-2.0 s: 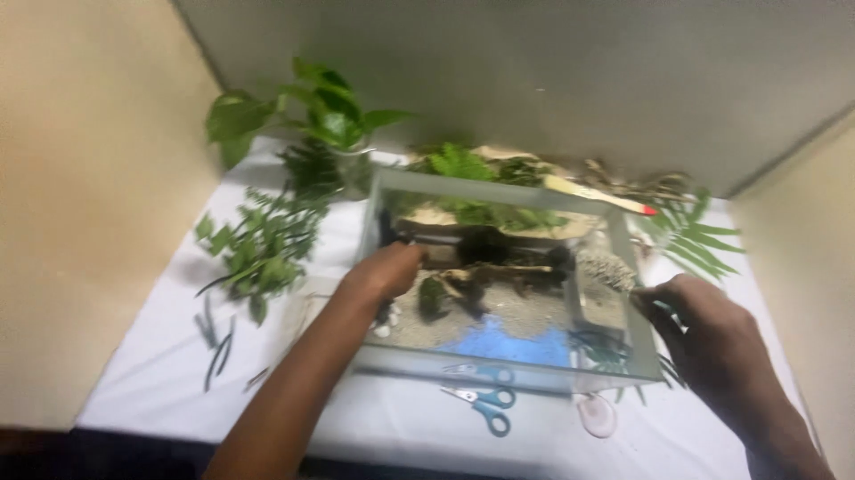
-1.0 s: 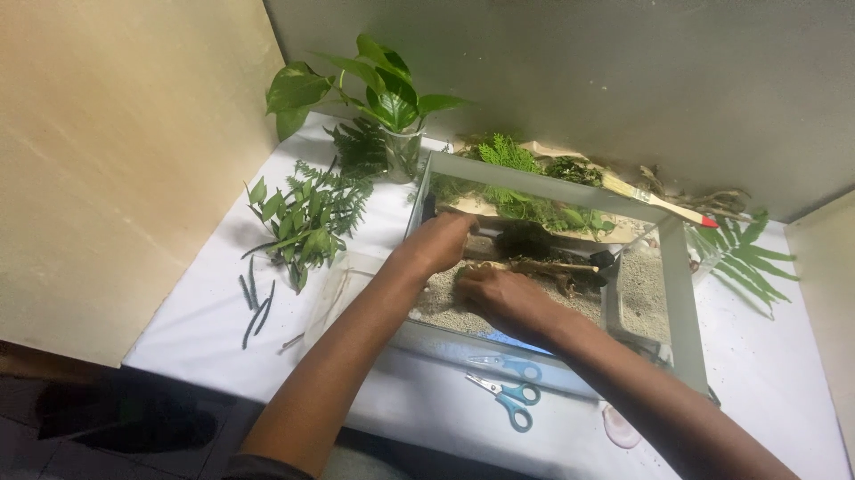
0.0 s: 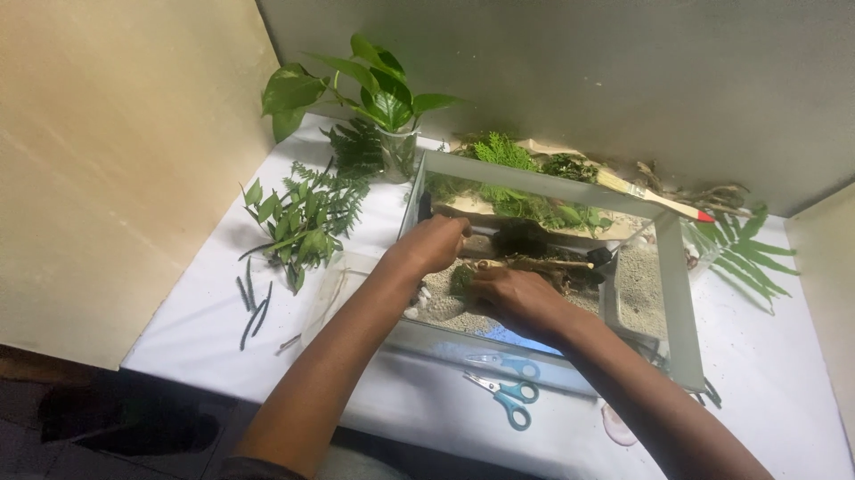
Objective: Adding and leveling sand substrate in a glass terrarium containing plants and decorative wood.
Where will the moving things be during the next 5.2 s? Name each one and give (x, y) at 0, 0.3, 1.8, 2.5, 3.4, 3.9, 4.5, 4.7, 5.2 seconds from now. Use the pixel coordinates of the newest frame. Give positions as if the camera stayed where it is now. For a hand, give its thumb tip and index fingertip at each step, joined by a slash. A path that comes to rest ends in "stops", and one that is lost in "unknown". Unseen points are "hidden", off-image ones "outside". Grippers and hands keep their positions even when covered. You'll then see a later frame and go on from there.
teal plastic spoon: hidden hidden (471, 270) (476, 260) (465, 260) (478, 267) (509, 288) (600, 283) (695, 331)
left hand: (462, 242)/(469, 240) (461, 242)/(469, 239) (469, 212)/(475, 212) (468, 195)/(472, 205) (462, 183)/(467, 198) (468, 220)/(468, 222) (444, 256)/(458, 257) (457, 266)/(454, 263) (460, 270)/(457, 266)
right hand: (477, 303)/(473, 307) (491, 305)/(485, 310) (493, 278)/(485, 282) (493, 276)/(488, 277) (484, 267)/(479, 270) (499, 279)/(487, 282) (533, 309)/(517, 297) (628, 319)/(626, 305) (712, 343)/(703, 337)

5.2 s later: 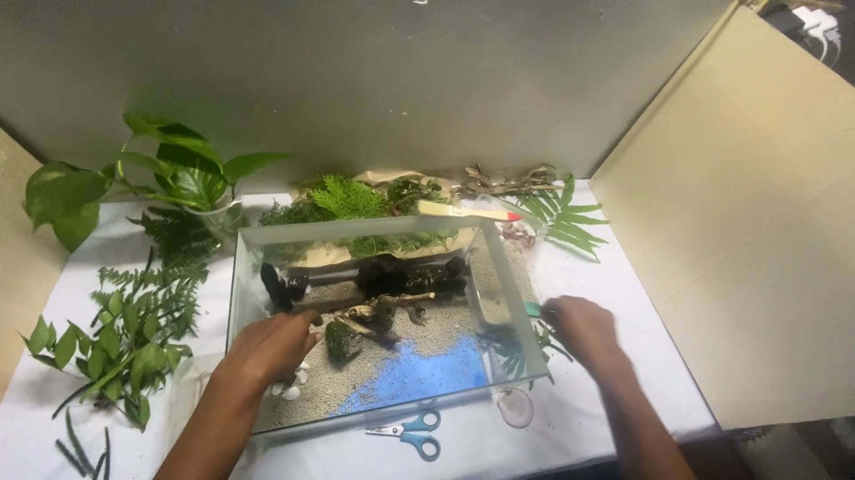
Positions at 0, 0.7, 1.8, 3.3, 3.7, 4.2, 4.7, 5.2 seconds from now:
teal plastic spoon: (537, 311) hidden (534, 292) (396, 342) (388, 341) (383, 348) (379, 348) (378, 363)
left hand: (315, 338)/(316, 331) (315, 335)/(315, 327) (313, 333)/(315, 325) (282, 330)/(315, 305) (284, 333)/(313, 311) (281, 331)/(314, 306) (289, 328)/(313, 318) (311, 321)/(316, 311)
right hand: (550, 318)/(545, 314) (513, 305)/(515, 313) (537, 294)/(535, 290) (406, 361)/(424, 368) (403, 360)/(417, 370) (406, 370)/(413, 374) (398, 364)/(404, 382) (395, 384)/(390, 385)

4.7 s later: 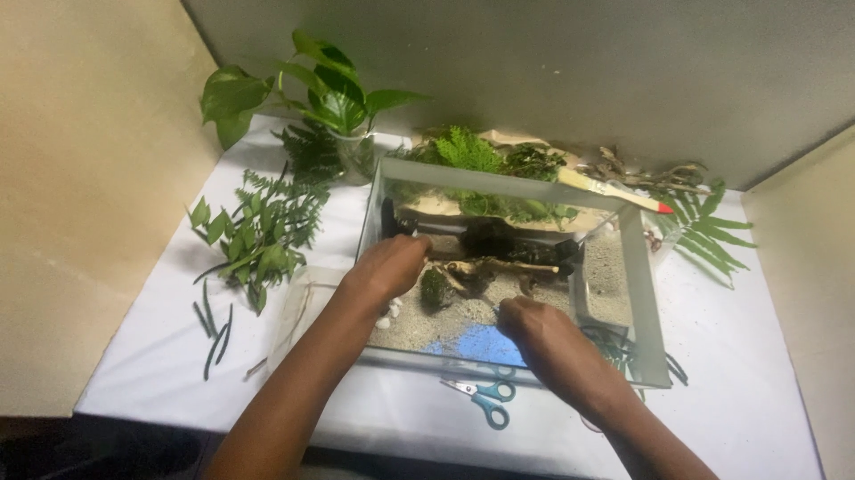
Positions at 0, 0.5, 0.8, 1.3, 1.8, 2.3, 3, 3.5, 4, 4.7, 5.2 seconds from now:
teal plastic spoon: (492, 311) (488, 325) (484, 329) (479, 339) (482, 341) (504, 335) (624, 314) (638, 311) (653, 309) (701, 291) (719, 291)
left hand: (404, 267)/(425, 264) (421, 266)/(426, 259) (422, 266)/(425, 258) (421, 267)/(424, 261) (417, 267)/(422, 261) (418, 270)/(424, 268) stops
right hand: (506, 332)/(511, 351) (502, 350)/(495, 349) (495, 351)/(492, 355) (488, 353)/(488, 359) (497, 349)/(488, 353) (537, 360)/(518, 350) (657, 324)/(640, 318) (627, 294)/(617, 300) (657, 314)/(655, 318) (704, 306)/(708, 306) (727, 310)/(730, 306)

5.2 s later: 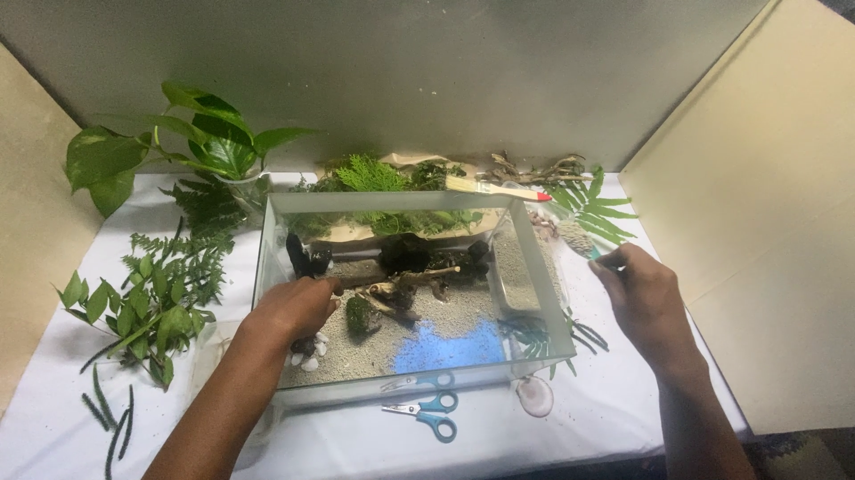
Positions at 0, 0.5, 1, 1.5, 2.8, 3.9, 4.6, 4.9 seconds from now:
teal plastic spoon: (592, 253) (499, 266) (479, 260) hidden hidden hidden hidden hidden
right hand: (600, 268)/(603, 264) (509, 281)/(507, 280) (481, 289)/(483, 294) (464, 283)/(460, 283) (457, 303)/(450, 293) (476, 276)/(478, 271) (478, 269)/(478, 265) (480, 267)/(477, 265)

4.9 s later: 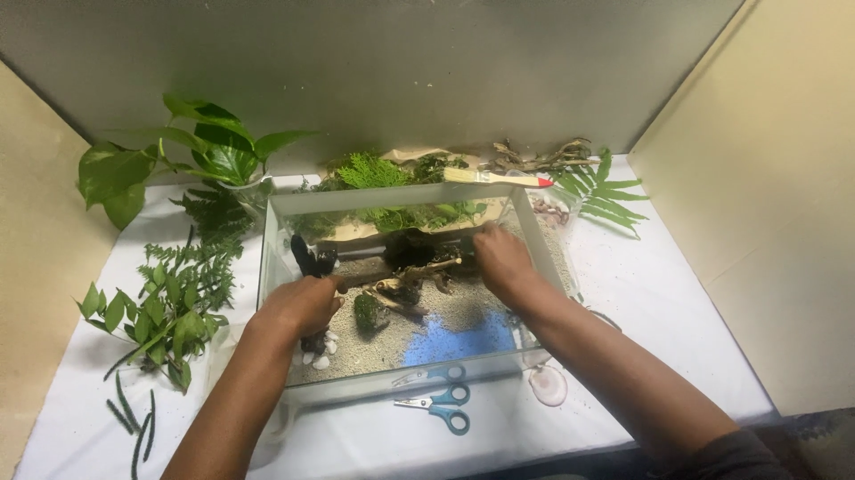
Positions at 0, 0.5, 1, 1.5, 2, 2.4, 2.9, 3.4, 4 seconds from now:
teal plastic spoon: hidden (599, 242) (575, 260) (558, 273) (581, 245) (547, 218) hidden hidden hidden
right hand: (483, 258)/(480, 256) (611, 256)/(606, 244) (541, 280)/(539, 281) (561, 280)/(559, 288) (586, 256)/(589, 255) (551, 235)/(552, 230) (481, 233)/(482, 255) (469, 246)/(448, 218) (479, 256)/(477, 249)

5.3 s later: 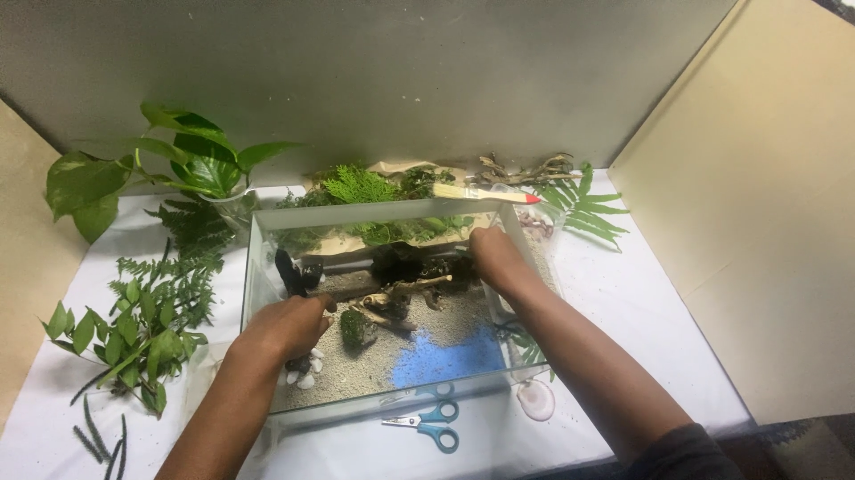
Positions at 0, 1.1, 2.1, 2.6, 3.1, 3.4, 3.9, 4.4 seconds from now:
teal plastic spoon: hidden (559, 285) (557, 267) (557, 259) (555, 243) (508, 250) (492, 251) (488, 251)
right hand: (473, 263)/(477, 259) (575, 285)/(573, 280) (540, 285)/(543, 284) (565, 269)/(565, 266) (565, 259)/(566, 256) (516, 263)/(518, 266) (499, 261)/(505, 264) (495, 259)/(500, 263)

